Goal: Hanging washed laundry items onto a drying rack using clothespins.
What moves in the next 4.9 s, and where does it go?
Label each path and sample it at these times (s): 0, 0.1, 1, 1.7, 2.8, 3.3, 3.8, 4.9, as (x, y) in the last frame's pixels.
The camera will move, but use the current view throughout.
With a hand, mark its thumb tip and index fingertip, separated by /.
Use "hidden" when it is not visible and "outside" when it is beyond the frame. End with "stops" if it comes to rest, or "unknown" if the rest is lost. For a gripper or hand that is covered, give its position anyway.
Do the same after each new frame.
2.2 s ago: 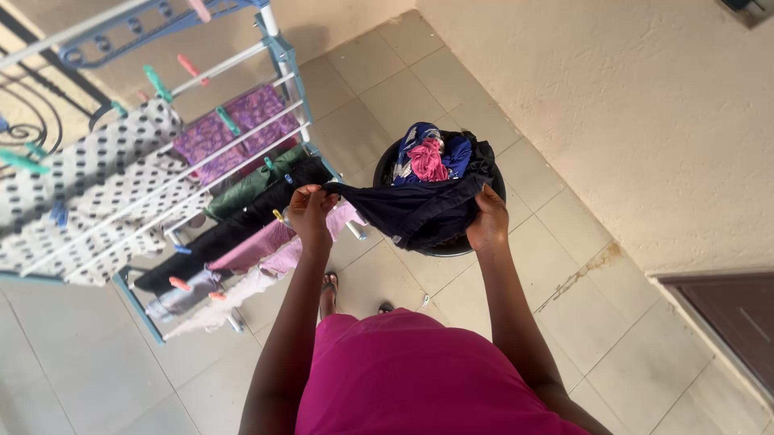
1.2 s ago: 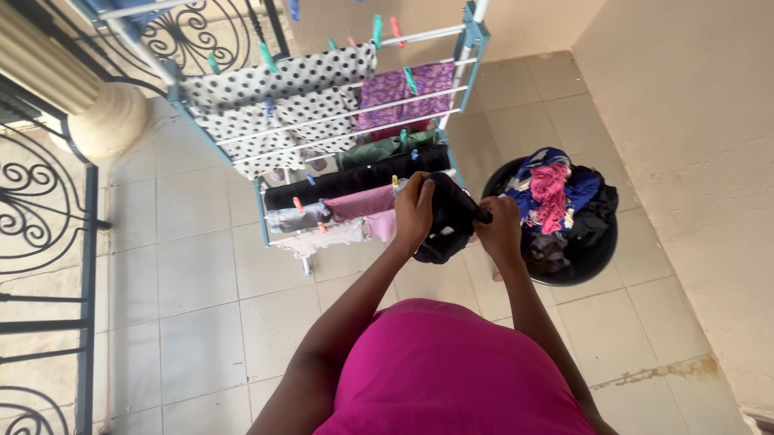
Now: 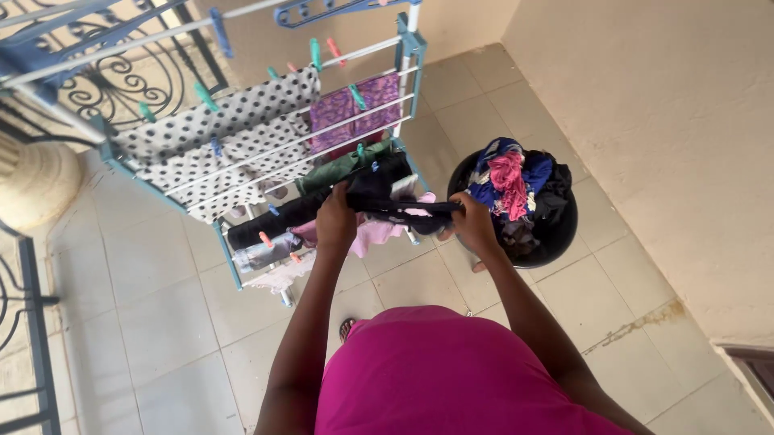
dark navy underwear: (399, 205) (404, 237) (399, 252) (379, 244) (394, 244) (409, 244) (383, 172) (374, 218)
left hand: (345, 205)/(344, 183) (348, 219)/(350, 207) (358, 225)/(360, 211) (344, 212)/(335, 198) (348, 222)/(358, 220) (365, 225)/(373, 219) (334, 180)/(298, 156) (390, 217)/(394, 195)
right hand: (456, 213)/(451, 202) (453, 220)/(448, 211) (446, 247)/(447, 244) (422, 257)/(424, 256) (443, 252)/(435, 249) (458, 240)/(455, 236) (434, 232)/(429, 205) (449, 209)/(445, 214)

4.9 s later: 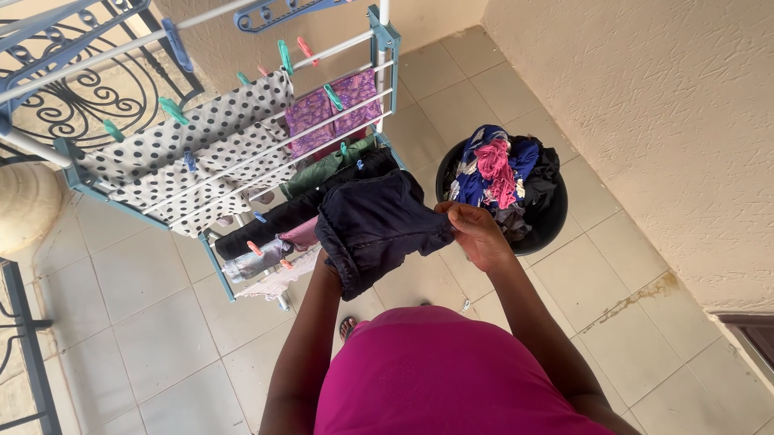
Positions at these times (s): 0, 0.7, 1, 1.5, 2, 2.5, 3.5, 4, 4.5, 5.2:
dark navy underwear: (377, 227) (403, 243) (423, 245) (405, 247) (360, 261) (340, 238) (286, 190) (274, 217) (266, 225) (279, 222)
left hand: (393, 223)/(395, 200) (388, 260)/(396, 247) (382, 247)/(389, 234) (344, 239)/(354, 246) (322, 263)/(326, 265) (309, 254)/(302, 236) (256, 204)/(252, 204) (238, 218)/(236, 214) (246, 227)/(236, 218) (237, 215)/(229, 206)
right hand: (454, 215)/(450, 221) (440, 233)/(432, 218) (465, 230)/(452, 218) (473, 205)/(436, 221) (395, 236)/(389, 233) (370, 214)/(366, 212) (299, 169)/(300, 169) (289, 191)/(287, 183) (267, 184)/(273, 180) (269, 165)/(270, 166)

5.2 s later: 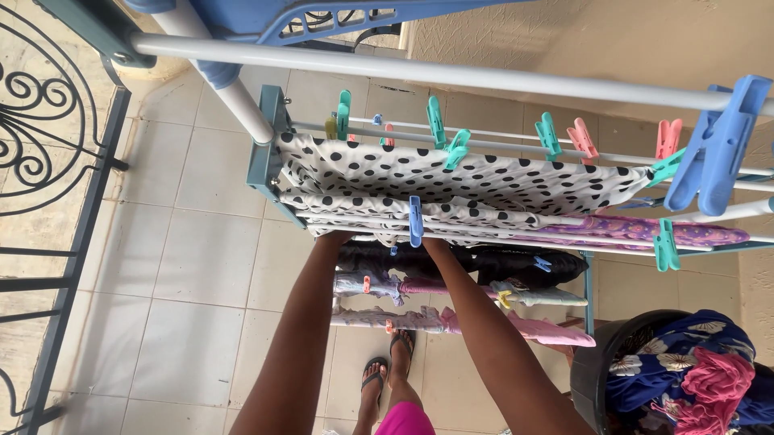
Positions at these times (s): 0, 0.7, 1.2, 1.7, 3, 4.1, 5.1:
dark navy underwear: (387, 251) (405, 259) (433, 345) outside outside (529, 423) (653, 275)
teal green clothespin: (665, 167) (665, 167) (665, 167) (665, 167) (665, 167) (702, 287) outside
left hand: (351, 215)/(349, 198) (371, 241)/(367, 230) (405, 316)/(401, 310) outside outside (519, 431)/(538, 365) (598, 246)/(609, 201)
right hand: (425, 198)/(424, 195) (452, 253)/(451, 247) (488, 360)/(492, 345) outside (670, 432)/(646, 422) (747, 281)/(738, 255) outside/(760, 275)

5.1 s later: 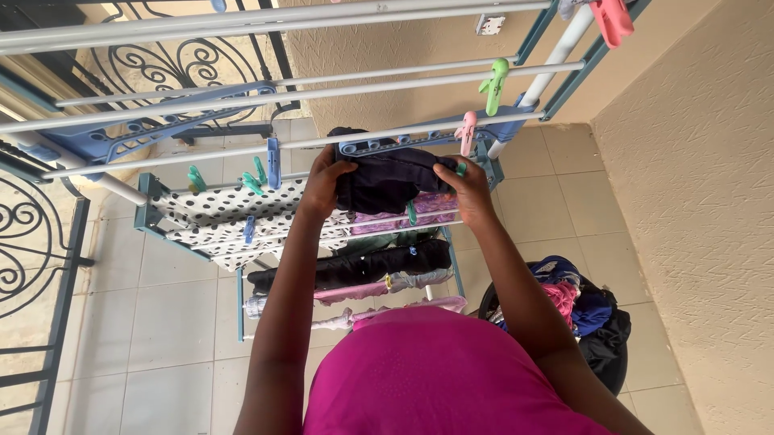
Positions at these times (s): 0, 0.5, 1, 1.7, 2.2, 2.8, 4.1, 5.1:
dark navy underwear: (387, 176) (367, 170) (388, 175) (408, 181) (405, 177) (414, 173) (423, 178) (423, 178)
teal green clothespin: (461, 170) (439, 174) (467, 162) (430, 188) (432, 187) (434, 186) hidden (434, 162)
left hand: (352, 167)/(353, 144) (340, 155)/(339, 128) (358, 168)/(353, 151) (380, 174)/(388, 148) (388, 190)/(389, 160) (385, 174)/(385, 161) (398, 182)/(394, 154) (406, 174)/(403, 161)
right hand: (441, 168)/(443, 164) (419, 171)/(424, 164) (444, 153)/(452, 151) (402, 200)/(420, 169) (431, 184)/(427, 169) (411, 193)/(428, 188) (447, 172)/(457, 155) (429, 167)/(434, 150)

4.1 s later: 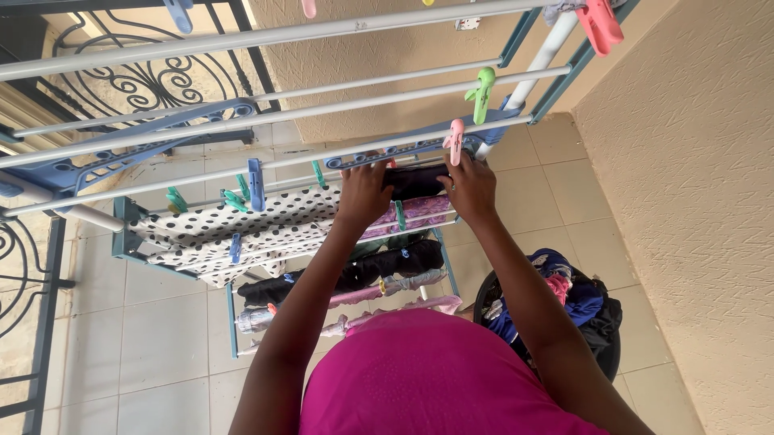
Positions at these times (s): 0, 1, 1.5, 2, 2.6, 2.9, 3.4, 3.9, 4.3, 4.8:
crumpled bright pink garment: (559, 285) (559, 285) (559, 285) (559, 285) (559, 285) (559, 285) (559, 285) (534, 302) (532, 296) (529, 295)
left hand: (389, 186)/(383, 158) (397, 177)/(393, 164) (395, 178)/(390, 170) (390, 205)/(387, 183) (435, 242)/(440, 235) (456, 261)/(461, 257) (515, 286)/(519, 282) (537, 316)/(540, 310) (517, 337)/(515, 326) (515, 317)/(495, 326)
right hand: (439, 174)/(448, 156) (421, 170)/(424, 151) (414, 170)/(416, 156) (453, 219)/(471, 197) (469, 297)/(489, 281) (487, 324)/(499, 313) (576, 344)/(584, 336) (552, 341)/(550, 339) (536, 328)/(544, 312) (578, 302)/(559, 299)

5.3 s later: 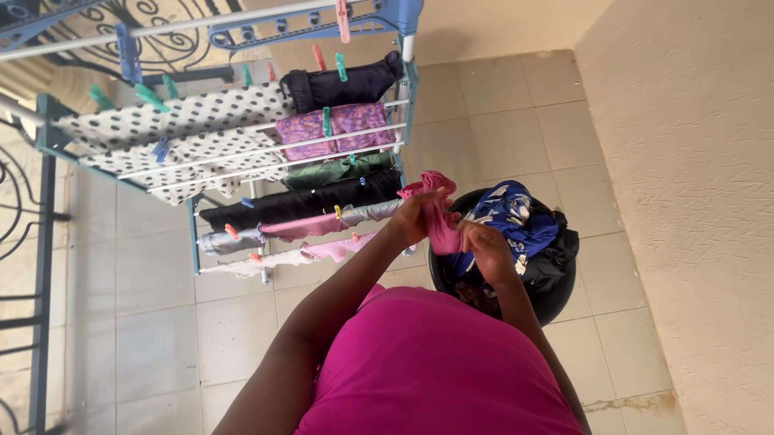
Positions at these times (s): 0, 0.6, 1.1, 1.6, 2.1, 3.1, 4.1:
crumpled bright pink garment: (437, 211) (450, 215) (471, 208) (476, 225) (477, 208) (521, 282) (565, 266)
left hand: (441, 189)/(445, 192) (453, 196)/(462, 203) (465, 209)/(482, 204) (474, 208)/(489, 210) (485, 241)/(473, 237) (556, 296)/(535, 284) (587, 267)/(565, 285)
right hand: (476, 232)/(471, 250) (471, 209)/(487, 195) (505, 211)/(465, 183) (487, 199)/(480, 199) (468, 200)/(469, 195) (595, 221)/(565, 223) (612, 273)/(605, 255)

